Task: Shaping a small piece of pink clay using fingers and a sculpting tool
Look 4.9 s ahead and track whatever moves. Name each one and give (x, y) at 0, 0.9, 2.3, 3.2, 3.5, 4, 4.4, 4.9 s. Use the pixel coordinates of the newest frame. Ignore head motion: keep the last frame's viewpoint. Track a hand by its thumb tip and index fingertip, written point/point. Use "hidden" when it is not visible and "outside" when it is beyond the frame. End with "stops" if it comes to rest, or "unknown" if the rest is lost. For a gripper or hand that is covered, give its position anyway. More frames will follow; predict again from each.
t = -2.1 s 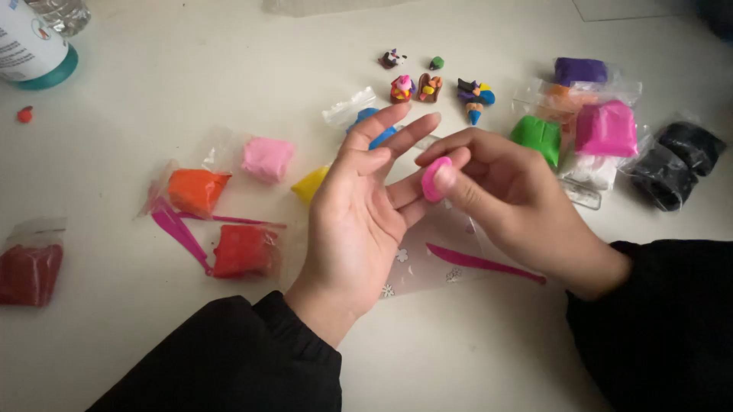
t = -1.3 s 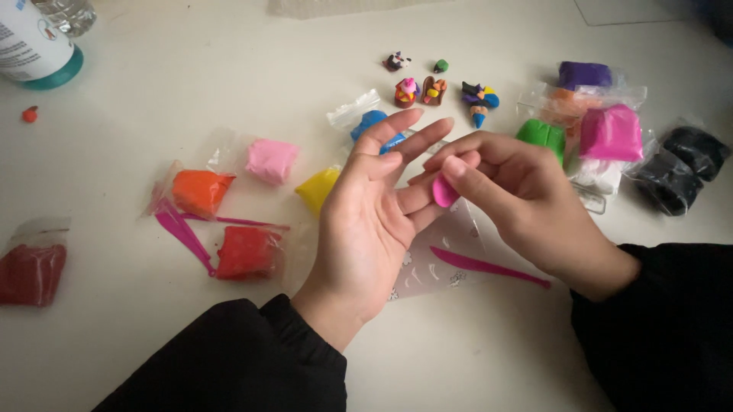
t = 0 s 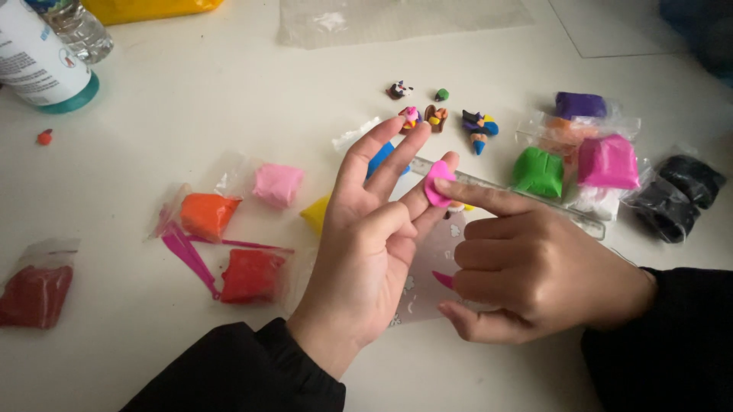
small piece of bright pink clay: (439, 184) (455, 183) hidden (464, 187) (457, 193) (456, 191) (461, 203) (467, 219)
left hand: (412, 211)/(400, 124) (443, 177)/(420, 135) (356, 156)/(364, 146) (452, 194)/(440, 183) (442, 194)/(440, 204) (457, 207)/(451, 152) (464, 208)/(472, 188) (475, 229)/(482, 204)
right hand: (439, 306)/(490, 294) (615, 131)/(607, 237) (366, 264)/(372, 252) (486, 174)/(472, 182) (520, 160)/(483, 138) (477, 203)/(488, 147) (512, 195)/(500, 135) (527, 168)/(491, 135)

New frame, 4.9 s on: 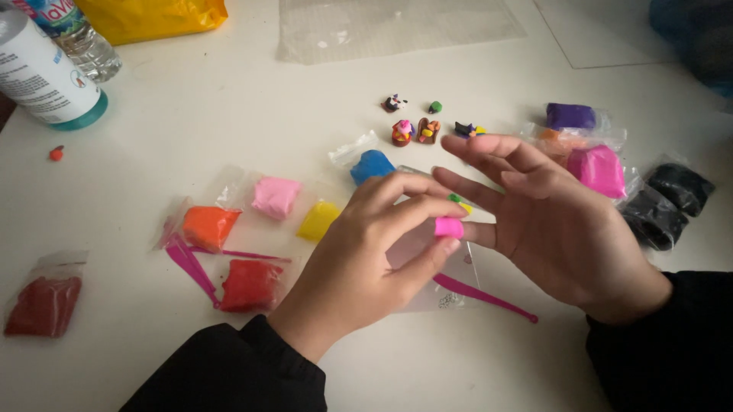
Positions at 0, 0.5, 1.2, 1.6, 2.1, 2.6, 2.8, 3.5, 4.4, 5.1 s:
small piece of bright pink clay: (449, 228) (434, 221) (444, 223) (451, 232) (463, 228) (470, 228) (468, 224) (468, 220) (455, 204) (453, 205)
left hand: (456, 237)/(463, 214) (457, 226)/(447, 209) (451, 232)/(451, 208) (461, 245)/(462, 215) (467, 244)/(466, 214) (456, 235)/(466, 217) (457, 230)/(461, 211) (462, 231)/(458, 220) (438, 213)/(444, 214) (447, 214)/(450, 176)
right hand: (504, 179)/(470, 149) (509, 187)/(472, 156) (472, 220)/(474, 164) (464, 235)/(465, 166) (478, 221)/(456, 161) (477, 218)/(461, 156) (475, 218)/(461, 154) (475, 211)/(465, 155) (475, 207)/(469, 161) (487, 191)/(472, 156)

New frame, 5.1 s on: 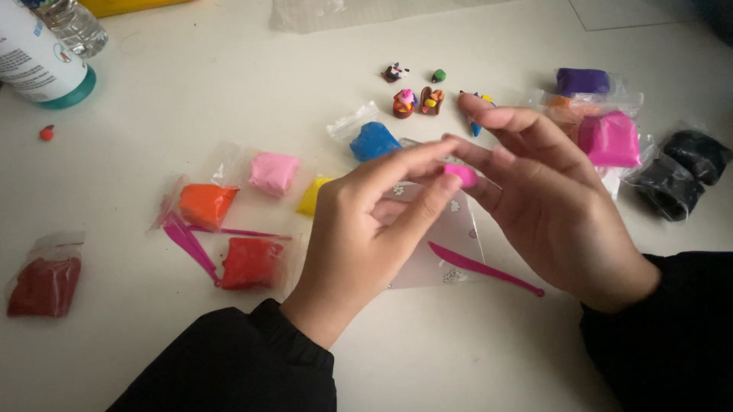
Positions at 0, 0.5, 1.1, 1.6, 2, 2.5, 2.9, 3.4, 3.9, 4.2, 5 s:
small piece of bright pink clay: (460, 176) (463, 180) (456, 174) (455, 176) (459, 170) (469, 180) (469, 188) (479, 202) (481, 206) stops
left hand: (454, 185)/(457, 145) (458, 191)/(461, 169) (451, 186)/(453, 159) (442, 180)/(451, 165) (452, 187)/(453, 157) (452, 189)/(457, 156) (453, 194)/(462, 168) (467, 206)/(479, 182) (469, 204)/(480, 189) (470, 204)/(484, 194) (470, 205)/(481, 196)
right hand: (497, 160)/(481, 122) (506, 150)/(482, 122) (475, 181)/(481, 127) (470, 182)/(479, 128) (487, 177)/(479, 125) (512, 140)/(481, 119) (516, 143)/(473, 122) (519, 144)/(469, 126) (518, 147)/(468, 126) (525, 142)/(467, 126) (526, 140)/(468, 126)

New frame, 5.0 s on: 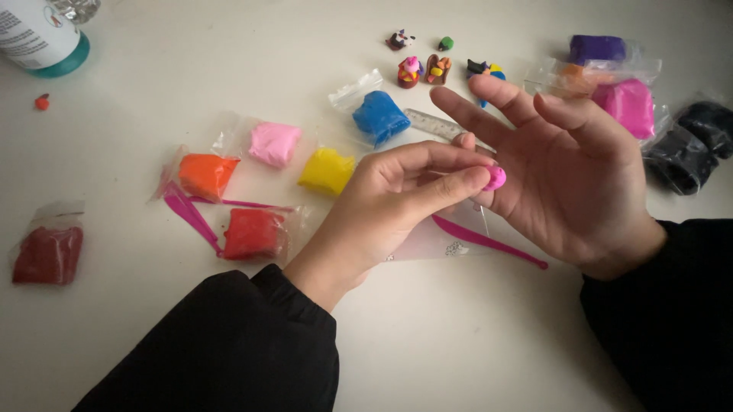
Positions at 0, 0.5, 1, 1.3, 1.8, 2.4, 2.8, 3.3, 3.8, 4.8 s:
small piece of bright pink clay: (495, 177) (489, 186) (482, 190) (468, 193) (478, 156) (483, 158) (480, 156) (484, 173) (495, 188) (493, 196)
left hand: (479, 176)/(490, 167) (480, 185)/(487, 172) (472, 177)/(487, 172) (464, 173)/(477, 166) (457, 166)/(480, 146) (467, 169)/(481, 139) (466, 167)/(480, 138) (473, 177)/(489, 149) (489, 189)/(499, 172) (487, 186)/(500, 184)
right hand: (542, 104)/(480, 91) (533, 115)/(474, 96) (533, 118)/(473, 98) (530, 140)/(474, 111) (593, 69)/(513, 60) (584, 68)/(541, 89) (585, 69)/(507, 75) (584, 83)/(497, 78) (577, 86)/(484, 89) (577, 87)/(484, 92)

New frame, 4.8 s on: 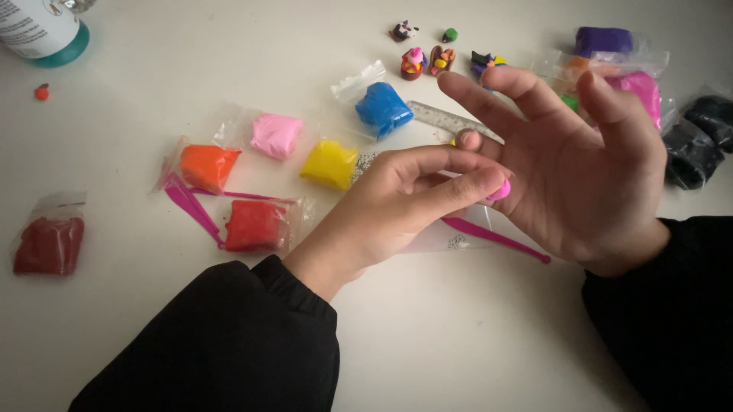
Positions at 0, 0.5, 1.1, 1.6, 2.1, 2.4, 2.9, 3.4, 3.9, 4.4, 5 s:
small piece of bright pink clay: (499, 189) (507, 182) (505, 175) (506, 178) (491, 188) (471, 192) (463, 157) (467, 134) (473, 148) (475, 146) (455, 121)
left hand: (494, 179)/(507, 178) (504, 183)/(506, 180) (498, 184)/(508, 165) (495, 173)/(507, 175) (482, 167)/(505, 188) (473, 167)/(500, 177) (434, 124)/(467, 125) (464, 147)/(477, 111) (463, 154)/(477, 132) (471, 161)/(479, 132) (450, 134)/(458, 114)
right hand: (588, 77)/(493, 83) (594, 73)/(497, 78) (592, 68)/(496, 73) (595, 67)/(497, 75) (588, 81)/(491, 88) (578, 107)/(479, 104) (596, 74)/(511, 77) (604, 61)/(526, 60) (580, 65)/(512, 68) (585, 62)/(516, 66) (576, 69)/(512, 69)

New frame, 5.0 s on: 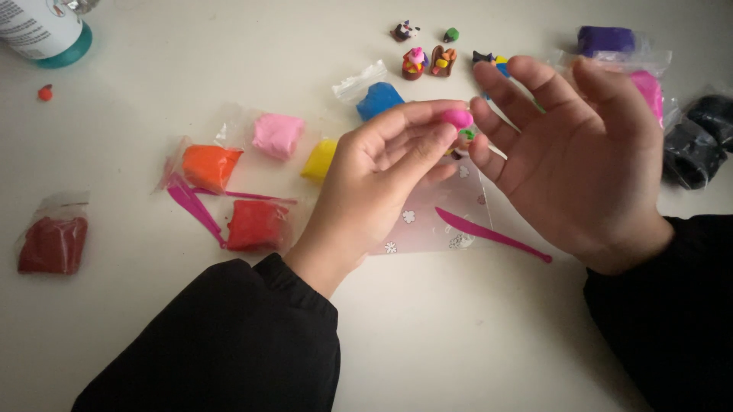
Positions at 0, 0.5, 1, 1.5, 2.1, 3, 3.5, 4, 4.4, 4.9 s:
small piece of bright pink clay: (457, 119) (445, 113) (455, 128) (458, 125) (455, 128) (455, 136) (456, 138) (445, 130) (441, 130) (453, 132)
left hand: (452, 132)/(460, 113) (429, 121)/(452, 113) (442, 136)/(461, 127) (445, 138)/(462, 132) (452, 147)/(446, 165) (442, 146)/(430, 147) (442, 148)/(427, 163) (433, 150)/(417, 162) (435, 158)/(426, 156) (438, 155)/(424, 167)
right hand: (579, 67)/(514, 67) (474, 132)/(477, 114) (453, 129)/(471, 134) (463, 137)/(467, 126) (467, 139)/(456, 134) (466, 141)/(456, 139) (466, 145)/(459, 142) (465, 147)/(446, 136) (457, 159)/(436, 140) (462, 147)/(461, 141)

